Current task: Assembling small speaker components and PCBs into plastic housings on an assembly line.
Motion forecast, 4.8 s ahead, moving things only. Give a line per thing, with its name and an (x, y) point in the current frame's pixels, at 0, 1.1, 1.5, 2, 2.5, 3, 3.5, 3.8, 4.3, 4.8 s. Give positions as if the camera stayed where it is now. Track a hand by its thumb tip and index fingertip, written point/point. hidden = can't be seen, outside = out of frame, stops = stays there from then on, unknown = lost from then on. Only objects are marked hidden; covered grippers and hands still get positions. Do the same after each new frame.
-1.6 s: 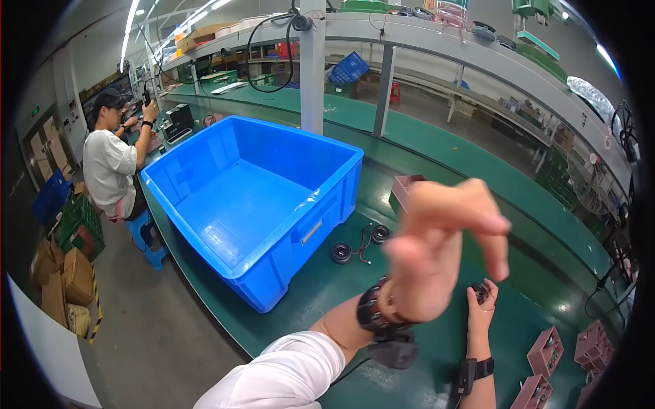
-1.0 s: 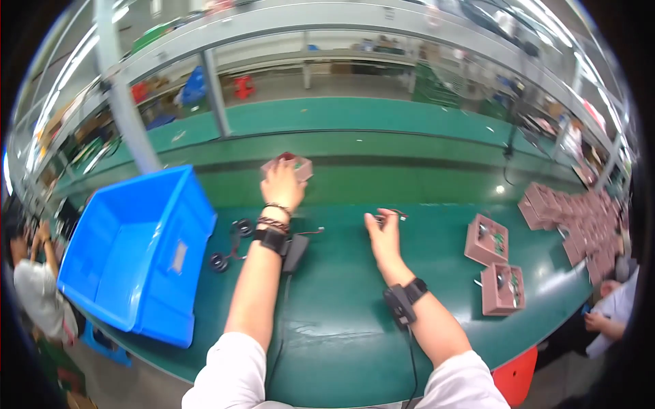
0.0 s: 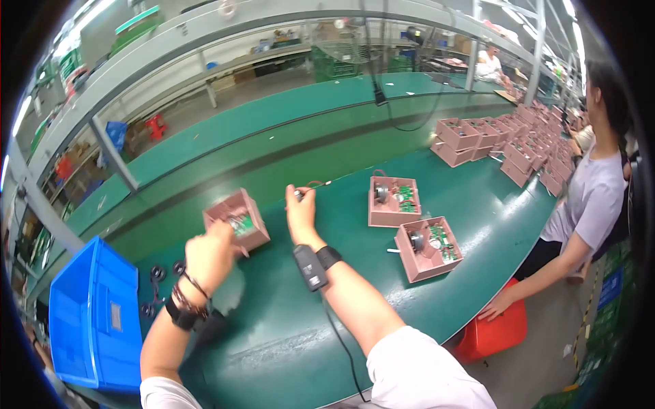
pink plastic housing with circuit board: (236, 222) (248, 364) (248, 377) (231, 377) (237, 378) (244, 378) (243, 378) (242, 376) (240, 376) (246, 378)
round black speaker with wire: (299, 195) (219, 305) (235, 337) (243, 375) (240, 361) (246, 369) (251, 373) (251, 375) (252, 375) (243, 371)
left hand: (240, 249)/(229, 239) (235, 372)/(221, 368) (255, 398)/(238, 390) (228, 385)/(223, 372) (248, 396)/(225, 351) (260, 408)/(231, 345) outside/(234, 351) outside/(236, 354) outside/(238, 351) (258, 407)/(233, 349)
right hand: (288, 185)/(297, 188) (206, 287)/(207, 269) (232, 358)/(222, 313) (259, 380)/(228, 370) (251, 383)/(228, 357) (259, 384)/(243, 360) (262, 389)/(248, 364) (263, 391)/(247, 364) (262, 389)/(247, 364) (253, 381)/(242, 364)

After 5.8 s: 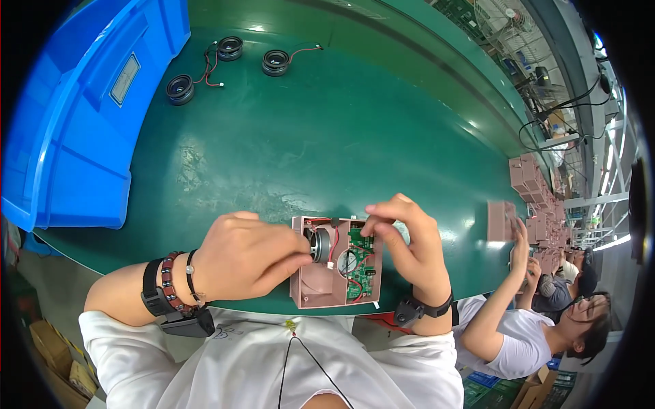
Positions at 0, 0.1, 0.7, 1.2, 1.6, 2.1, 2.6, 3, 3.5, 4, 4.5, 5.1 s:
pink plastic housing with circuit board: (337, 262) (338, 263) (333, 263) (331, 261) (334, 261) (338, 262) (336, 262) (335, 261) (337, 260) (337, 260) (336, 263) (337, 245)
round black speaker with wire: (318, 244) (320, 245) (321, 248) (317, 237) (319, 238) (317, 243) (318, 238) (316, 242) (315, 247) (315, 247) (314, 244) (313, 224)
left hand: (301, 264)/(318, 240) (313, 249)/(326, 222) (318, 240)/(319, 230) (317, 249)/(308, 237) (316, 261)/(307, 249) (319, 254)/(321, 214) (315, 260)/(315, 244) (314, 256)/(322, 218) (314, 263)/(318, 192) (314, 264)/(318, 193) (308, 260)/(319, 213) (316, 236)/(325, 195)
right hand: (372, 227)/(370, 209) (360, 239)/(357, 223) (335, 274)/(334, 264) (332, 277)/(331, 256) (347, 247)/(350, 241) (364, 240)/(369, 231) (354, 249)/(357, 245) (354, 260)/(360, 254) (353, 249)/(358, 242) (348, 247)/(356, 242) (355, 236)/(361, 230) (350, 213)/(356, 192)

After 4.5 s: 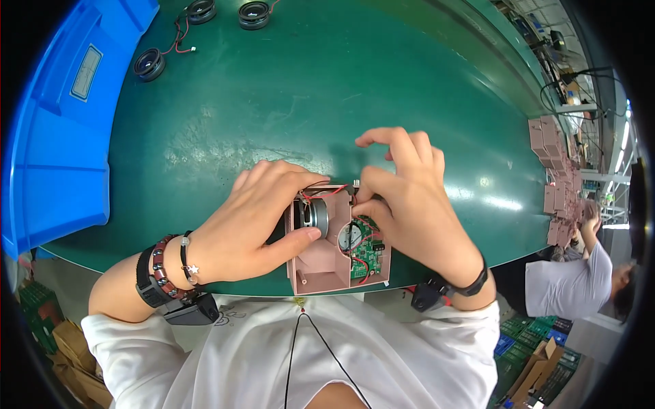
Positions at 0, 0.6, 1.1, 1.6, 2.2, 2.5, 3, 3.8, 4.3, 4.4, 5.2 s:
pink plastic housing with circuit board: (339, 238) (344, 224) (343, 217) (342, 239) (344, 239) (340, 239) (346, 242) (351, 245) (348, 243) stops
round black speaker with wire: (313, 217) (312, 192) (316, 185) (308, 213) (311, 216) (304, 226) (313, 229) (314, 227) (315, 231) stops
pink plastic housing with circuit board: hidden (433, 17) (433, 17) (433, 17) (433, 17) (433, 17) (440, 11) (359, 63) stops
left hand: (306, 236)/(317, 180) (315, 208)/(324, 158) (318, 200)/(329, 138) (302, 223)/(326, 157) (301, 236)/(326, 179) (301, 243)/(317, 186) (309, 250)/(325, 191) (296, 227)/(318, 197) (310, 223)/(328, 215) (306, 220)/(326, 214) (296, 218)/(327, 211)
right hand: (361, 205)/(368, 198) (355, 177)/(361, 153) (354, 177)/(352, 150) (354, 205)/(363, 200) (352, 198)/(360, 183) (364, 111)/(368, 76) (438, 25)/(446, 25) (391, 141)/(401, 134) (349, 219)/(354, 211) (355, 219)/(358, 214) (360, 215)/(358, 218)

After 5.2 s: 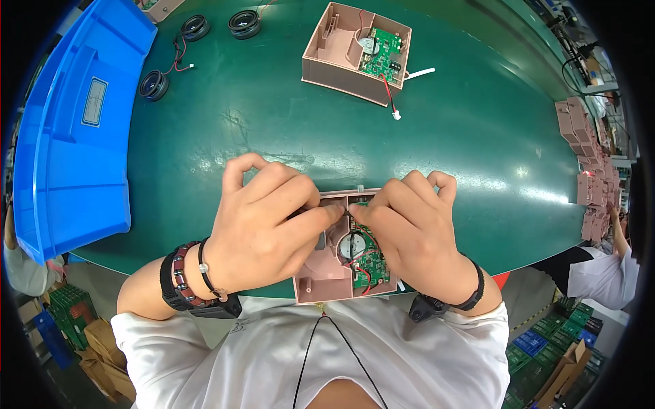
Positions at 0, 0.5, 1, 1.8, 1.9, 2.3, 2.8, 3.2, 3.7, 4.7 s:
pink plastic housing with circuit board: (345, 246) (350, 241) (530, 129) (547, 122) stops
round black speaker with wire: (319, 238) (323, 224) hidden hidden hidden hidden hidden hidden hidden hidden
pink plastic housing with circuit board: (162, 7) (162, 7) (162, 7) outside outside (106, 5) (319, 214) (313, 216) (288, 219) (305, 222)
round black speaker with wire: (154, 85) (154, 85) (154, 85) (154, 85) (154, 85) (170, 77) (168, 76) (249, 182) (276, 180) (274, 200)
left hand: (299, 221)/(330, 212) (289, 203)/(309, 179) (301, 214)/(316, 195) (295, 146)/(304, 140) (293, 142)/(303, 137) (210, 86)/(206, 67) (178, 81)/(173, 62) (279, 197)/(260, 117) (292, 223)/(272, 113) (307, 288)/(288, 151)
right hand: (369, 215)/(364, 218) (342, 290)/(343, 282) (523, 145)/(531, 131) outside outside (218, 7)/outside (385, 232)/(390, 237) (386, 199)/(374, 175) (315, 199)/(309, 139) (316, 234)/(306, 194)

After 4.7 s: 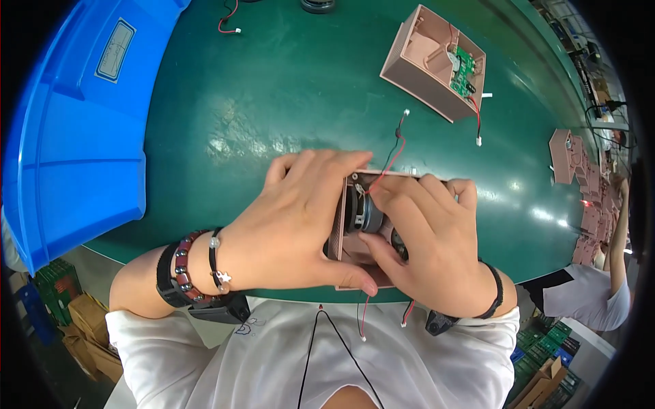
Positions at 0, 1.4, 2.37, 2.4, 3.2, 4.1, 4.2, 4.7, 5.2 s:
pink plastic housing with circuit board: (375, 230) (390, 234) (388, 230) stops
round black speaker with wire: (362, 209) (365, 225) (380, 243) (381, 245) hidden hidden hidden (367, 213) (369, 205)
left hand: (359, 295)/(365, 152) (373, 237)/(377, 143) (420, 171)/(412, 157) (417, 169)/(410, 158) (418, 176)/(396, 181) (410, 185)/(414, 150) (399, 177)/(404, 135) (372, 209)/(371, 145) (374, 228)/(374, 153)
right hand: (373, 240)/(380, 201) (429, 136)/(425, 110) (437, 164)/(456, 157) (435, 168)/(455, 160) (432, 184)/(448, 185) (418, 212)/(423, 200) (427, 211)/(428, 201) (414, 192)/(422, 196) (406, 202)/(417, 200)

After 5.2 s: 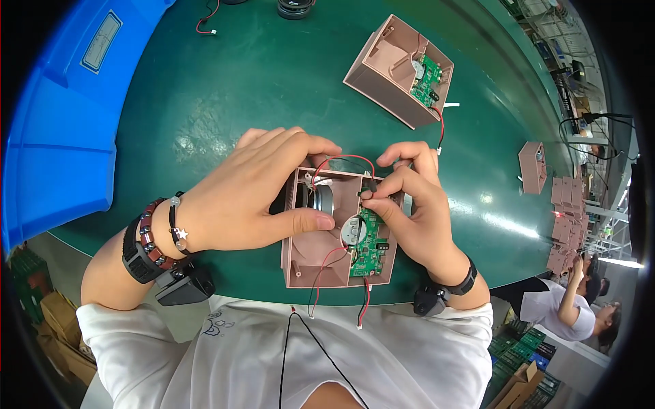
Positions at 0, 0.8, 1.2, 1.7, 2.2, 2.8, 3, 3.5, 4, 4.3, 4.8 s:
pink plastic housing with circuit board: (399, 72) (399, 72) (399, 72) (399, 72) (399, 72) (399, 72) (399, 72) (399, 72) (360, 143) (350, 213) (340, 216)
pink plastic housing with circuit board: (340, 229) (339, 228) (339, 226) (335, 221) (337, 218) (495, 184) (507, 183) stops
round black speaker with wire: (318, 203) (309, 196) (306, 197) (308, 207) (305, 199) (500, 175) (515, 171) (515, 171) (515, 171) (515, 171) hidden
round black speaker with wire: (295, 7) (295, 7) (295, 7) (295, 7) (295, 7) (297, 4) outside (426, 143) (456, 146) (398, 191) (342, 200)
left hand: (327, 229)/(331, 155) (317, 228)/(323, 168) (332, 182)/(351, 153) (329, 190)/(325, 187) (320, 157)/(329, 139) (291, 18)/outside (310, 16)/outside (406, 158)/(425, 93) (320, 199)/(321, 188) (295, 276)/(306, 237) (317, 272)/(309, 165)
right hand: (363, 206)/(374, 204) (366, 188)/(377, 189) (358, 188)/(371, 183) (357, 187)/(366, 186) (329, 275)/(339, 267) (480, 227)/(489, 221) (435, 218)/(449, 201) (421, 154)/(425, 95) (462, 160)/(444, 113) (393, 216)/(403, 150) (338, 236)/(356, 169)

